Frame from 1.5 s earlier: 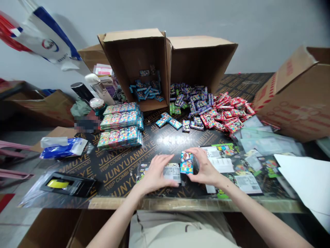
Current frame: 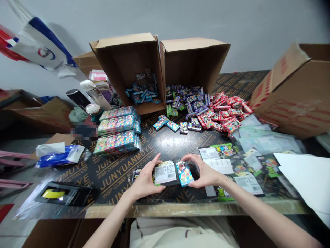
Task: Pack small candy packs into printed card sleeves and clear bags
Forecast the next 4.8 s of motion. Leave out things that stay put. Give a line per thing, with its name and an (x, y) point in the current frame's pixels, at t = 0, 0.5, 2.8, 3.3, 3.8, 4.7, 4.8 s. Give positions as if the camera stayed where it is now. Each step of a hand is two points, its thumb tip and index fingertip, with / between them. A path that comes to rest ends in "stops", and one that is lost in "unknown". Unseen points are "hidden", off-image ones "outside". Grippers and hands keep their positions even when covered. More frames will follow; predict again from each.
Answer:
printed card sleeve in clear bag: (156, 174) (157, 173) (162, 178) stops
open cardboard box: (132, 74) (132, 74) (100, 68) (126, 67) (131, 70) stops
purple candy pack: hidden hidden hidden hidden hidden (181, 149) (174, 153)
right hand: (192, 183)/(184, 161) (182, 176)/(180, 153) (126, 66)/(131, 73) (140, 41)/(145, 47) unknown

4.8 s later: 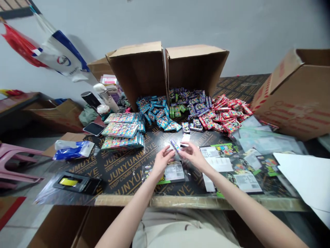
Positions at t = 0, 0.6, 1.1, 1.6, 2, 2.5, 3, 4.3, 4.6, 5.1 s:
printed card sleeve in clear bag: (166, 172) (164, 173) (165, 172) (165, 169) (167, 165) (165, 166) (158, 170) (164, 165) (162, 163) (163, 162)
purple candy pack: (176, 149) (192, 164) (190, 168) (193, 163) (187, 160) hidden hidden hidden hidden hidden
red candy pack: hidden hidden hidden hidden hidden (205, 121) (183, 150) (186, 162) (187, 158) (182, 157)
left hand: (174, 152)/(172, 149) (180, 171)/(175, 157) (170, 183)/(169, 155) (170, 180)/(167, 152) (171, 175)/(166, 149) (169, 175)/(169, 153) (178, 150)/(182, 151) (166, 177)/(163, 149) (165, 176)/(162, 148) (166, 174)/(161, 147)
right hand: (181, 154)/(179, 144) (191, 174)/(191, 154) (192, 182)/(189, 158) (197, 177)/(192, 151) (191, 172)/(191, 145) (205, 123)/(206, 117) (191, 161)/(187, 152) (189, 173)/(186, 153) (192, 169)/(188, 148) (186, 163)/(188, 142)

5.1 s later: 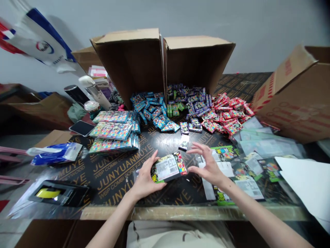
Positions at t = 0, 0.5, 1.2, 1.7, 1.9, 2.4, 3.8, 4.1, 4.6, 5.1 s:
printed card sleeve in clear bag: (160, 170) (162, 173) (161, 172) (159, 182) (159, 182) (167, 178) (167, 180) (166, 170) (183, 186) (189, 186)
green candy pack: hidden (174, 107) (177, 138) (187, 184) (191, 189) (189, 174) (194, 167) (179, 148) hidden hidden
green candy pack: hidden (169, 109) (169, 143) stops
left hand: (163, 182)/(158, 152) (168, 186)/(169, 160) (175, 183)/(170, 158) (184, 178)/(184, 179) (188, 180)/(187, 178) (169, 187)/(168, 158) (170, 188)/(168, 151) (176, 176)/(161, 145) (172, 157)/(175, 154) (181, 159)/(178, 157)
right hand: (187, 172)/(188, 147) (168, 113)/(171, 106) (185, 142)/(179, 137) (193, 202)/(189, 164) (196, 202)/(189, 172) (191, 187)/(190, 157) (199, 180)/(189, 146) (192, 166)/(194, 135) (192, 152)/(194, 143) (194, 157)/(191, 155)

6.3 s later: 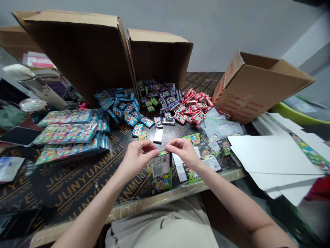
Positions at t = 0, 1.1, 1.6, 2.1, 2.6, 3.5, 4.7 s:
printed card sleeve in clear bag: (161, 171) (160, 170) (158, 172) (154, 174) (152, 177) (136, 170) (146, 179)
left hand: (159, 152)/(156, 155) (149, 158)/(164, 154) (149, 159)/(161, 151) (152, 158)/(155, 158) (155, 160)/(152, 164) (148, 186)/(153, 167) (148, 164)/(147, 162)
right hand: (167, 149)/(166, 150) (184, 152)/(183, 152) (183, 151)/(183, 152) (183, 141)/(184, 142) (154, 155)/(155, 144) (185, 150)/(184, 151) (160, 153)/(163, 141)

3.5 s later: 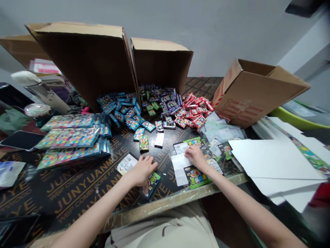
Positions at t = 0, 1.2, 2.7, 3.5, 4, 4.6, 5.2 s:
printed card sleeve in clear bag: (138, 175) (150, 183) (149, 185) (72, 172) (69, 155) (67, 153) (67, 153)
printed card sleeve in clear bag: hidden hidden hidden hidden hidden (209, 145) (181, 130)
left hand: (150, 191)/(155, 172) (151, 169)/(150, 167) (151, 166)/(148, 168) (81, 184)/(91, 170) (82, 161)/(88, 151) (107, 168)/(107, 157) (128, 163)/(133, 159)
right hand: (187, 154)/(186, 156) (162, 157)/(166, 146) (148, 161)/(155, 160) (165, 151)/(164, 144) (163, 155)/(162, 151) (194, 144)/(192, 139) (191, 127)/(189, 127)

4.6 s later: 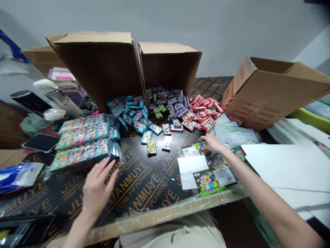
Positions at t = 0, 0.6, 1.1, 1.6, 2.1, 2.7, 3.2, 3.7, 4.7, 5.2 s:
printed card sleeve in clear bag: (219, 149) (191, 134) (155, 196) (158, 209) (159, 199) (165, 180) (157, 187) (156, 191) (120, 183) (115, 191)
blue candy pack: (146, 137) (146, 137) (146, 137) (146, 137) (146, 137) (146, 137) (146, 137) (146, 137) (146, 137) (135, 148)
left hand: (117, 173)/(116, 161) (137, 168)/(142, 163) (157, 191)/(171, 178) (168, 198)/(170, 178) (157, 183)/(161, 187) (163, 186)/(163, 175) (147, 165)/(148, 163) (150, 178)/(151, 174) (91, 189)/(85, 190) (123, 169)/(115, 161)
right hand: (203, 148)/(201, 142) (201, 132)/(199, 131) (168, 168)/(170, 156) (168, 193)/(160, 164) (161, 169)/(160, 169) (167, 163)/(167, 154) (165, 161)/(160, 162) (166, 173)/(162, 169) (143, 160)/(142, 145) (130, 157)/(130, 134)

